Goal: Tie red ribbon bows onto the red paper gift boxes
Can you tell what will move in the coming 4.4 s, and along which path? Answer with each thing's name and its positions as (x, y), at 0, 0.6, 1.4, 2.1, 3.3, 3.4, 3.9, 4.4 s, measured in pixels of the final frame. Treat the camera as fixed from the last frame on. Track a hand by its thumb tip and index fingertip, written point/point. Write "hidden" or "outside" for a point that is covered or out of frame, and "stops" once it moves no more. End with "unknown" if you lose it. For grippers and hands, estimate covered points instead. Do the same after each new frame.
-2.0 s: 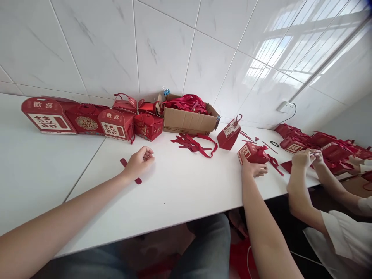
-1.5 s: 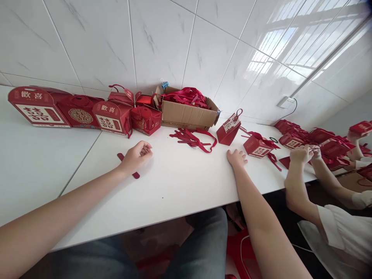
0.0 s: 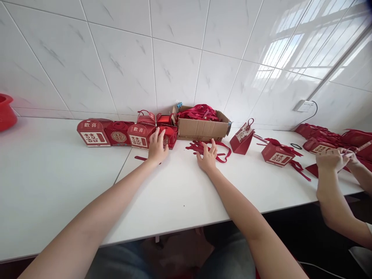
red gift box with round gold emblem and cord handles: (168, 137) (176, 140) (175, 140) hidden (186, 159) (186, 158) (186, 159) (187, 161)
red satin ribbon: (223, 150) (222, 151) (221, 144) (210, 148) (200, 155) (203, 158) (204, 159) (203, 161)
left hand: (166, 145)/(166, 134) (163, 141)/(166, 140) (178, 140)/(168, 128) unknown
right hand: (198, 153)/(201, 143) (199, 154)/(202, 146) (215, 146)/(214, 148) (211, 142)/(207, 144) (197, 149)/(198, 156) (199, 146)/(200, 154) (198, 147)/(202, 155) (197, 150)/(200, 157)

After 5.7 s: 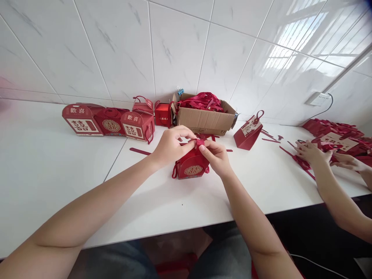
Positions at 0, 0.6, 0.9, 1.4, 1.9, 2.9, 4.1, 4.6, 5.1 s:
red gift box with round gold emblem and cord handles: (191, 162) (193, 166) (193, 167) (192, 169) (192, 170) (186, 170) (182, 167) (189, 178) (189, 178)
red satin ribbon: (201, 146) (202, 154) (201, 154) (202, 156) (201, 156) (183, 143) (169, 131) (175, 171) (176, 168)
left hand: (195, 142)/(197, 141) (191, 142)/(190, 145) (191, 143)/(191, 146) (194, 144)/(192, 147) (197, 141)/(187, 152) (152, 88)/(153, 90) (115, 57)/(113, 66) (163, 135)/(151, 132) (163, 172)/(161, 177)
right hand: (200, 146)/(199, 152) (198, 142)/(198, 151) (197, 145)/(197, 152) (197, 144)/(198, 153) (195, 146)/(197, 156) (191, 161)/(190, 152) (184, 168)/(180, 148) (206, 137)/(200, 158) (195, 148)/(193, 151)

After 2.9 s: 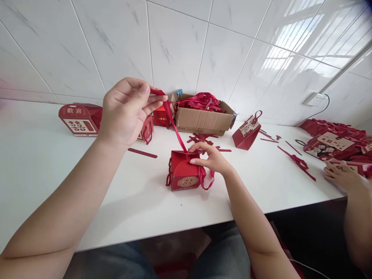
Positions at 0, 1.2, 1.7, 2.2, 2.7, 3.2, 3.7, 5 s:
red gift box with round gold emblem and cord handles: (185, 170) (181, 167) (188, 179) (188, 179) (189, 178) (190, 178) (183, 178) (178, 175)
red satin ribbon: (181, 143) (168, 131) (173, 171) (175, 169) (174, 170) (171, 160) (171, 148) (169, 133)
left hand: (150, 88)/(151, 90) (113, 57)/(111, 66) (161, 135)/(150, 132) (162, 173)/(160, 177) (175, 186)/(158, 183) (162, 161)/(165, 157) unknown
right hand: (190, 161)/(189, 153) (183, 168)/(178, 148) (205, 137)/(199, 158) (194, 148)/(192, 151) (209, 135)/(210, 146) (196, 140)/(193, 158) (194, 141)/(192, 163) (205, 138)/(194, 138)

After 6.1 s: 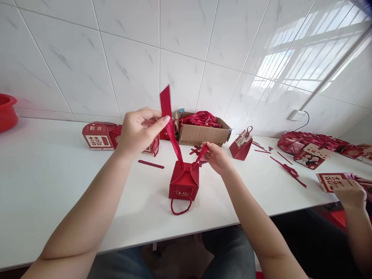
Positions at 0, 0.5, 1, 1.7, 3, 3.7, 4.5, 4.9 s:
red gift box with round gold emblem and cord handles: (184, 181) (184, 181) (184, 181) (184, 181) (193, 183) (193, 181) stops
red satin ribbon: (174, 141) (183, 136) (188, 138) (191, 137) (203, 129) (207, 137) (197, 156) (195, 164)
left hand: (170, 119)/(169, 123) (189, 111)/(185, 111) (197, 109)/(193, 115) (201, 109)/(199, 115) (214, 117)/(205, 113) (201, 129)/(197, 141) (178, 139)/(178, 144) (170, 159)/(160, 166)
right hand: (207, 142)/(204, 144) (221, 118)/(216, 120) (217, 107)/(212, 113) (216, 104)/(211, 111) (200, 122)/(201, 135) (204, 128)/(210, 139) (230, 161)/(221, 170) (241, 166)/(237, 162)

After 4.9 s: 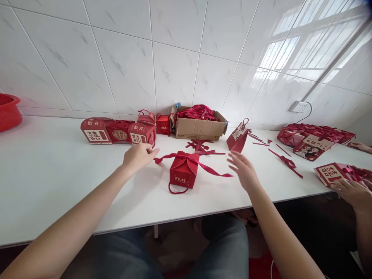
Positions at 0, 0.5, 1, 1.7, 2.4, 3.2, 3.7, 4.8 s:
red satin ribbon: (187, 156) (188, 156) (188, 156) (187, 163) (186, 164) (190, 164) (194, 166) (191, 160)
left hand: (162, 151)/(153, 158) (182, 158)/(180, 157) (182, 158)/(178, 159) (176, 161)/(171, 163) (178, 159)/(174, 160) (180, 163)/(174, 163) (180, 163)/(175, 163) (189, 155)/(191, 156)
right hand: (231, 156)/(228, 153) (196, 164)/(193, 164) (198, 163)/(195, 165) (202, 163)/(202, 167) (194, 166)/(201, 172) (200, 168)/(197, 166) (204, 168)/(205, 171) (187, 162)/(186, 160)

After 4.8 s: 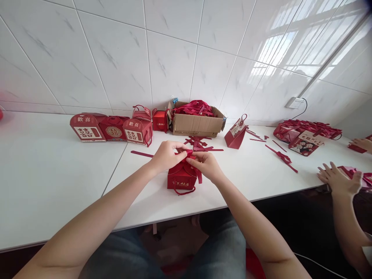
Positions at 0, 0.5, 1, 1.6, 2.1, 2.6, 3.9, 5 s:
red satin ribbon: (189, 157) (189, 157) (188, 158) (182, 159) (186, 156) (188, 155) (184, 160) (184, 164)
left hand: (188, 152)/(190, 153) (190, 155)/(188, 154) (191, 151)/(187, 155) (182, 161)/(172, 164) (194, 140)/(186, 143) (184, 157)/(181, 159) (181, 160)/(179, 160) (180, 162)/(180, 163)
right hand: (186, 159)/(185, 157) (186, 159)/(187, 160) (189, 159)/(192, 161) (186, 162)/(185, 163) (184, 159)/(184, 168) (183, 160)/(190, 154) (185, 162)/(181, 162) (189, 158)/(187, 154)

